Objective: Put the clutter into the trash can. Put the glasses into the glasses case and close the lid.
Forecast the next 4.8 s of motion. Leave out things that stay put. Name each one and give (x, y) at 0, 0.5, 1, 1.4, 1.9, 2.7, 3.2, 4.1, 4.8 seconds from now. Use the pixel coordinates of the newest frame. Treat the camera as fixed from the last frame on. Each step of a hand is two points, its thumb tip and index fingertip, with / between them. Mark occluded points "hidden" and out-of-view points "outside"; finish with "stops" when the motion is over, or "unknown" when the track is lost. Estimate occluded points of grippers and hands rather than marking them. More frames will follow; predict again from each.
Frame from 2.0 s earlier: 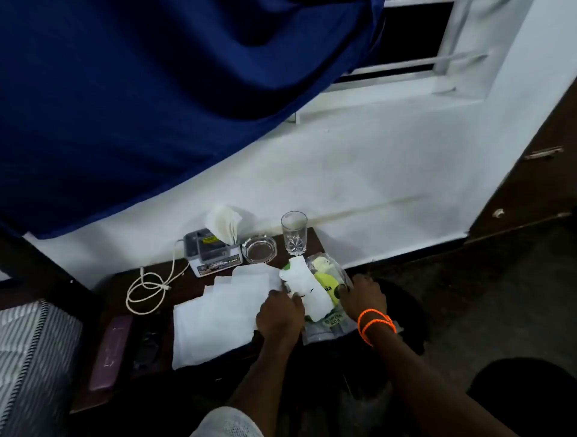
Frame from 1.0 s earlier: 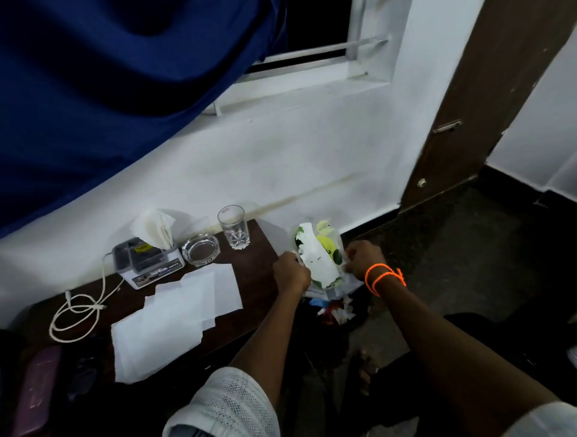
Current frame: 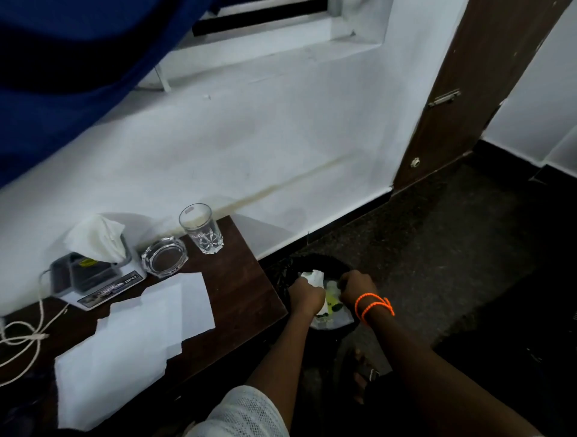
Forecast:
bundle of plastic and paper wrappers: (328, 301) (319, 317) hidden hidden hidden hidden hidden hidden hidden
left hand: (315, 291)/(309, 289) (280, 264)/(269, 253) (148, 297)/(157, 295) (30, 371)/(45, 363) outside outside outside unknown
right hand: (344, 298)/(338, 289) (300, 267)/(300, 264) (168, 301)/(186, 293) (78, 338)/(79, 342) outside outside outside outside unknown

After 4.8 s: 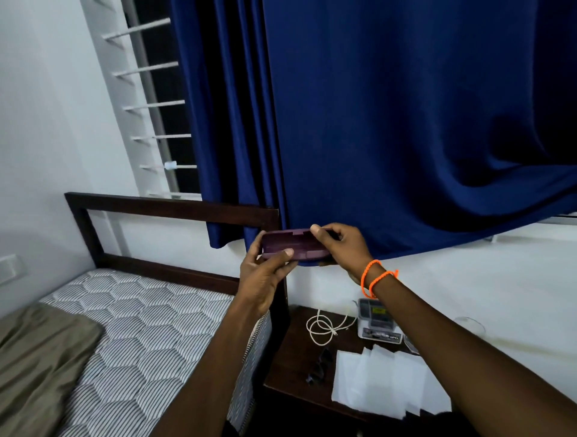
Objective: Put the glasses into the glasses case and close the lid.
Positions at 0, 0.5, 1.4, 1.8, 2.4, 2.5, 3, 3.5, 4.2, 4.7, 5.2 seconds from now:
purple glasses case: (296, 246) (295, 246) (287, 278) (288, 279) (288, 258) (288, 253) (313, 248) (317, 245) (319, 246) (317, 240) (314, 239)
blue-framed glasses: (319, 367) (319, 367) (315, 368) (315, 372) (337, 289) (342, 276) (318, 235) (313, 243) (313, 250) (317, 246) (315, 245)
left hand: (291, 255)/(274, 235) (287, 262)/(277, 240) (284, 295)/(270, 276) (288, 298)/(273, 274) (292, 278)/(274, 252) (294, 273)/(274, 246) (318, 265)/(295, 234) (322, 264)/(300, 231) (323, 265)/(303, 233) (319, 261)/(298, 235) (315, 258)/(298, 232)
right hand: (313, 227)/(316, 239) (318, 217)/(319, 238) (324, 357)/(319, 354) (323, 360)/(314, 358) (341, 282)/(332, 279) (347, 268)/(335, 265) (333, 237)/(327, 229) (325, 252)/(327, 238) (324, 252)/(324, 244) (352, 220)/(349, 234) (347, 208)/(332, 227)

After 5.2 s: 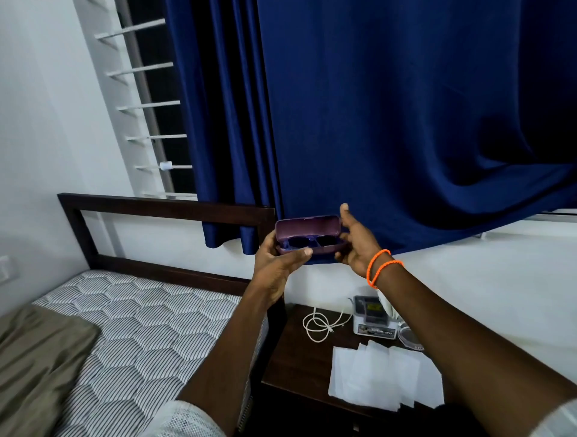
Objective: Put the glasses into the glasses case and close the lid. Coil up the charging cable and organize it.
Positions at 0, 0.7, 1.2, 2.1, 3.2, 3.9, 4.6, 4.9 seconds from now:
purple glasses case: (310, 237) (305, 243) (305, 244) (298, 274) (285, 351) (288, 354) stops
white charging cable: (321, 324) (321, 324) (321, 324) (321, 324) (321, 324) (321, 324) (320, 321) (316, 311)
left hand: (311, 255)/(294, 230) (298, 239)/(290, 235) (299, 244)/(289, 239) (289, 276)/(285, 276) (275, 347)/(277, 351) (301, 349)/(290, 346) (300, 337)/(292, 333) (303, 323)/(298, 317)
right hand: (342, 207)/(328, 225) (315, 233)/(322, 235) (316, 236)/(324, 236) (311, 264)/(316, 262) (292, 343)/(297, 338) (317, 334)/(317, 329) (316, 336)/(315, 337) (325, 302)/(323, 306)

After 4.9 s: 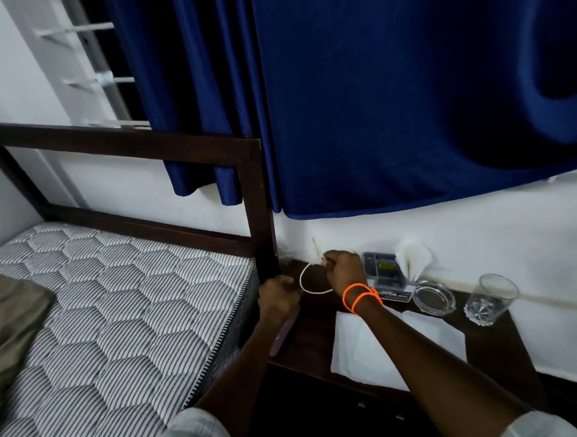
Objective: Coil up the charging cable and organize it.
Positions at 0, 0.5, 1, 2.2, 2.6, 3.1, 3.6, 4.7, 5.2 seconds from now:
white charging cable: (317, 273) (346, 207) (380, 129) (425, 49) (429, 12) (413, 11) outside outside outside
left hand: (301, 292)/(295, 283) (348, 228)/(338, 209) (388, 157)/(370, 145) outside outside (417, 17)/(415, 26) outside outside (441, 18)/(444, 16)
right hand: (330, 266)/(327, 270) (389, 178)/(383, 190) (495, 43)/(487, 38) (508, 100)/(511, 114) outside outside outside (532, 19)/(546, 8) outside

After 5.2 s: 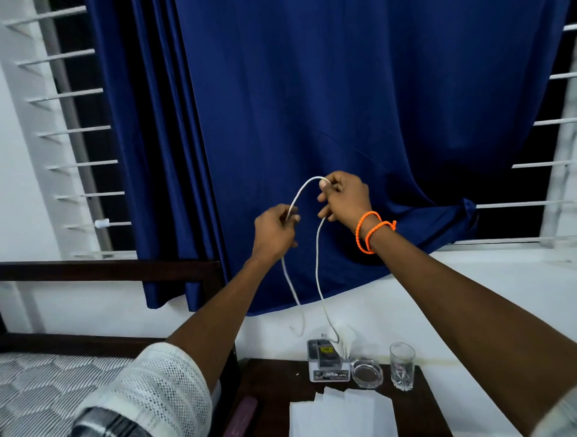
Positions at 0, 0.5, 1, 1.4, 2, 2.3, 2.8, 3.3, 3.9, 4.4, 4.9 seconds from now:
white charging cable: (317, 180) (318, 215) (326, 195) (333, 224) (326, 244) (323, 243) (322, 247) (320, 256) (324, 258) (312, 257) (341, 230)
left hand: (293, 214)/(296, 212) (295, 202)/(295, 199) (288, 223)/(288, 220) (294, 230)/(293, 228) (301, 199)/(304, 201) (295, 216)/(298, 214) (289, 205)/(290, 203) (291, 201)/(295, 205) (291, 202)/(311, 214) (290, 191)/(282, 172) (279, 223)/(285, 212)
right hand: (326, 183)/(322, 190) (319, 228)/(324, 226) (329, 193)/(328, 202) (329, 196)/(328, 203) (312, 205)/(312, 206) (323, 189)/(321, 193) (322, 183)/(318, 190) (307, 203)/(306, 204) (306, 192)/(309, 200) (288, 213)/(290, 218) (306, 204)/(298, 205)

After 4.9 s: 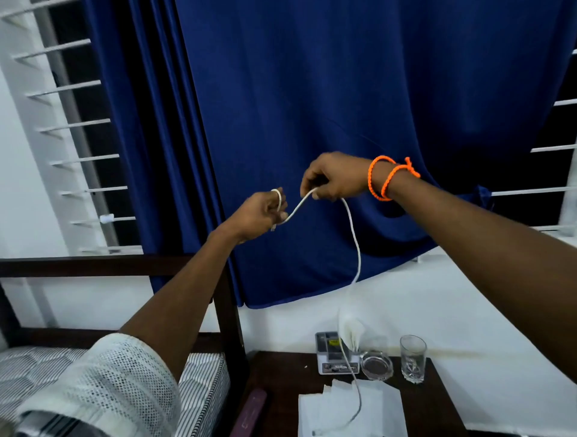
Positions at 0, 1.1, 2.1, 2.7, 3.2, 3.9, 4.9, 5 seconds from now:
white charging cable: (350, 221) (316, 224) (303, 208) (302, 211) (286, 193) (302, 223) (282, 194) (279, 197)
left hand: (285, 215)/(290, 203) (294, 173)/(298, 163) (296, 221)/(303, 226) (306, 202)/(324, 202) (290, 188)/(289, 188) (295, 238)/(298, 238) (280, 179)/(291, 177) (280, 186)/(286, 182)
right hand: (313, 195)/(305, 196) (296, 197)/(295, 203) (313, 186)/(310, 185) (312, 192)/(307, 200) (303, 216)/(305, 222) (311, 210)/(307, 208) (293, 210)/(293, 220) (293, 220)/(295, 227)

